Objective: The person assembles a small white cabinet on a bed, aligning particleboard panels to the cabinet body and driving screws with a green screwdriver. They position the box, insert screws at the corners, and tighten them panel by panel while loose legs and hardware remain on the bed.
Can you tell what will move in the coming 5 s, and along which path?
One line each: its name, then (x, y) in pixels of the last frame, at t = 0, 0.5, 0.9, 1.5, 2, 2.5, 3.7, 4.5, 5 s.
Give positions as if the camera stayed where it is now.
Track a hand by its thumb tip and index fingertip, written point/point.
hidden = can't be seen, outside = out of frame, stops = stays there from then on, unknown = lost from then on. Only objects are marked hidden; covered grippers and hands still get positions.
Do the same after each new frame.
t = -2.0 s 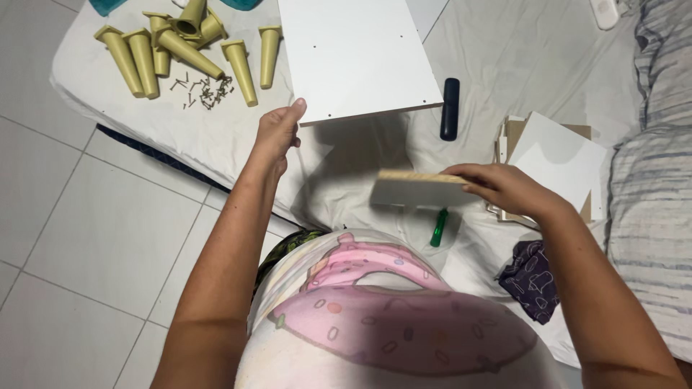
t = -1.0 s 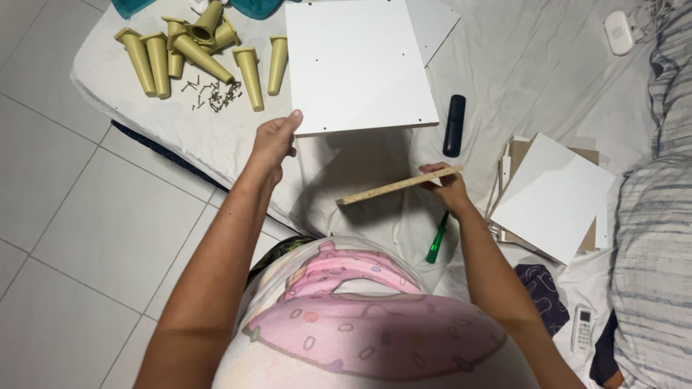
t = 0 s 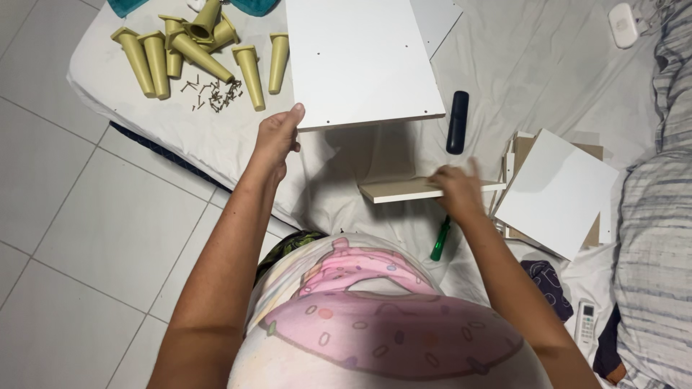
white cabinet body: (363, 58) (362, 58) (364, 60) (361, 63) (361, 58) (360, 61) (339, 92) (327, 96) (342, 80)
white-faced particleboard panel: (427, 190) (428, 190) (418, 193) (423, 215) (427, 196) (354, 178) (402, 166) (399, 178) (364, 175)
left hand: (301, 106)/(299, 127) (298, 103)/(297, 123) (299, 104)/(296, 124) (297, 104)/(294, 125) (298, 101)/(293, 121) (298, 109)/(296, 129) (281, 152)/(278, 169) (269, 157)/(266, 176) (276, 136)/(280, 151)
right hand: (439, 198)/(428, 183) (466, 196)/(500, 170) (430, 212)/(426, 205) (431, 233)/(458, 194) (455, 210)/(453, 194) (371, 170)/(370, 161) (397, 175)/(400, 157) (386, 192)/(390, 173) (385, 176)/(387, 165)

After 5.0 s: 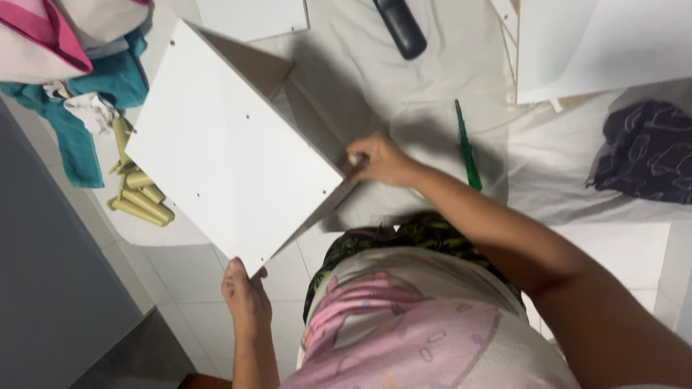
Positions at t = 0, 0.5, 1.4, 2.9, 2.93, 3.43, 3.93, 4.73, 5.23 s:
white cabinet body: (231, 146) (216, 138) (179, 128) (176, 110) (181, 117) (197, 127) (187, 120) (169, 106) (159, 92)
white-faced particleboard panel: (330, 200) (325, 204) (330, 247) outside outside outside outside outside outside
white-faced particleboard panel: (605, 43) (605, 43) (605, 43) (605, 43) (605, 43) (605, 43) (605, 43) outside (542, 7)
left hand: (231, 259)/(249, 258) (202, 246)/(222, 243) (151, 209)/(175, 217) (167, 207)/(184, 206) (169, 211)/(186, 210) (179, 215)/(190, 214) unknown
right hand: (349, 179)/(343, 165) (341, 167)/(331, 151) (371, 191)/(363, 171) outside outside outside outside (549, 55)/(580, 67) (586, 62)/(589, 61)

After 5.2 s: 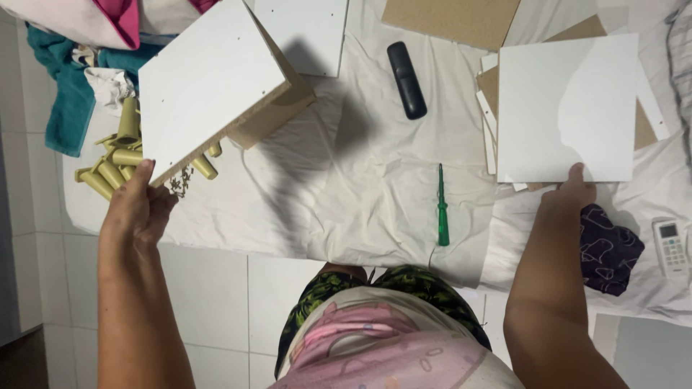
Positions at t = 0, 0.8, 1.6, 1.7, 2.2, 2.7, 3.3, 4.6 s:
white cabinet body: (213, 86) (191, 76) (198, 124) (195, 133) (192, 138) (195, 102) (178, 116) (195, 117)
white-faced particleboard panel: (568, 111) (578, 93) (364, 185) (363, 183) (354, 170) (338, 158) (386, 180) (345, 201)
left hand: (143, 161)/(155, 180) (123, 116)/(132, 140) (131, 145)/(146, 167) (128, 146)/(139, 169) (127, 154)/(134, 180) (149, 155)/(153, 182) (151, 166)/(150, 195) (165, 172)/(170, 194)
right hand: (581, 161)/(582, 161) (615, 146)/(625, 137) (372, 240)/(361, 238) (378, 238)/(365, 236) (361, 223)/(350, 220) (310, 201)/(295, 204) (410, 195)/(417, 179) (369, 209)/(358, 200)

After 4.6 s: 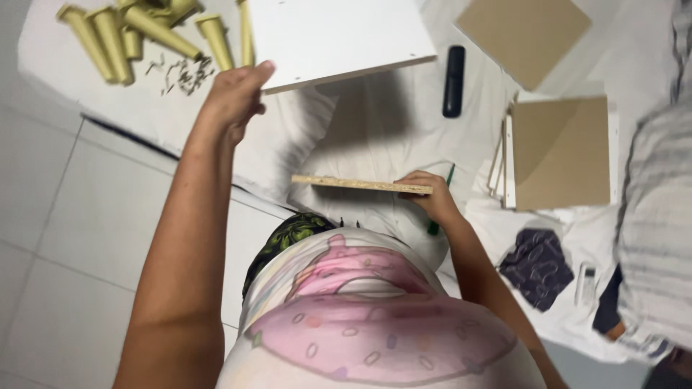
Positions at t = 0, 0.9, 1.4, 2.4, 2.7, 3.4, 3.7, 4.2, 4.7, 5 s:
white cabinet body: (337, 35) (339, 44) (321, 34) (342, 34) (333, 39) (343, 68) (340, 77) (339, 82) stops
white-faced particleboard panel: (362, 187) (369, 214) (434, 171) (404, 203) (385, 181) (356, 156) (349, 168) (351, 171) (349, 170) (360, 163)
left hand: (271, 65)/(260, 87) (274, 53)/(262, 80) (260, 13)/(251, 38) (267, 50)/(259, 72) (267, 78)/(259, 99) (292, 136)/(293, 147) (294, 150)/(293, 157) (294, 152)/(292, 164) (296, 151)/(295, 160) (297, 149)/(299, 156)
right hand: (402, 198)/(397, 186) (404, 197)/(391, 200) (478, 188)/(488, 156) (441, 210)/(436, 200) (425, 185)/(421, 173) (395, 158)/(395, 131) (396, 162)/(398, 137) (393, 167)/(392, 154) (395, 164)/(393, 150) (395, 158)/(395, 139)

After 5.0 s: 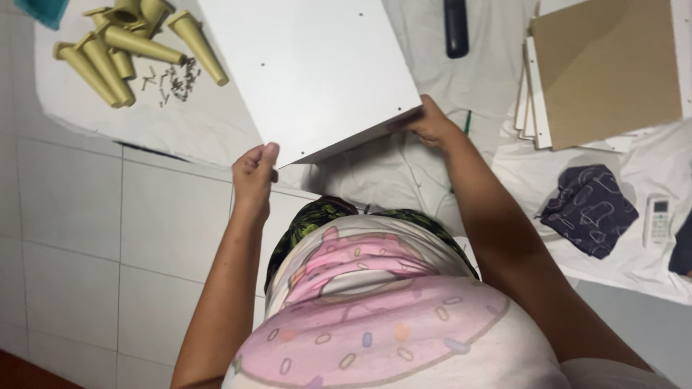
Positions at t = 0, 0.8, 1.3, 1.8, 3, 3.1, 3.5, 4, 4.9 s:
white cabinet body: (308, 63) (320, 66) (309, 61) (307, 62) (315, 55) (317, 56) (318, 54) (317, 50) (322, 37)
left hand: (275, 146)/(282, 151) (273, 139)/(289, 148) (266, 141)/(282, 152) (263, 144)/(279, 156) (277, 149)/(288, 163) (278, 150)/(289, 165) (279, 150)/(294, 162) (289, 157)/(292, 149) (305, 154)/(299, 145)
right hand: (392, 128)/(389, 106) (407, 106)/(401, 88) (408, 110)/(402, 95) (410, 110)/(402, 95) (416, 102)/(409, 88) (419, 104)/(413, 89) (419, 102)/(415, 86) (418, 99)/(415, 82) (429, 94)/(423, 80)

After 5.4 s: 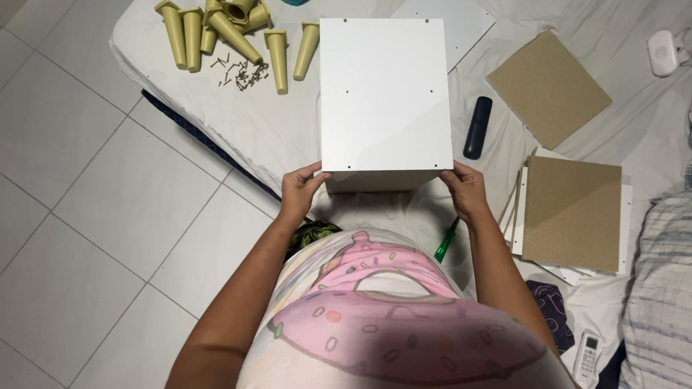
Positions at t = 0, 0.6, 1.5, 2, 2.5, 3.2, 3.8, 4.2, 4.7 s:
white-faced particleboard panel: (383, 182) (383, 181) (386, 183) (381, 173) (381, 173) (360, 181) (362, 183) (362, 186) (352, 189)
small metal screw: hidden hidden hidden hidden hidden (380, 167) (368, 171) (364, 175) hidden
left hand: (328, 175)/(325, 163) (328, 178)/(324, 167) (330, 180)/(328, 169) (288, 183)/(300, 174) (312, 203)/(319, 196) (334, 184)/(329, 161) (345, 182)/(347, 171) (352, 187)/(349, 173) (346, 189)/(345, 175)
right hand: (442, 171)/(441, 158) (443, 174)/(444, 159) (448, 178)/(451, 163) (565, 224)/(587, 192) (496, 259)/(499, 234) (383, 172)/(382, 163) (374, 169)/(373, 162) (369, 179)/(366, 177) (363, 185)/(358, 177)

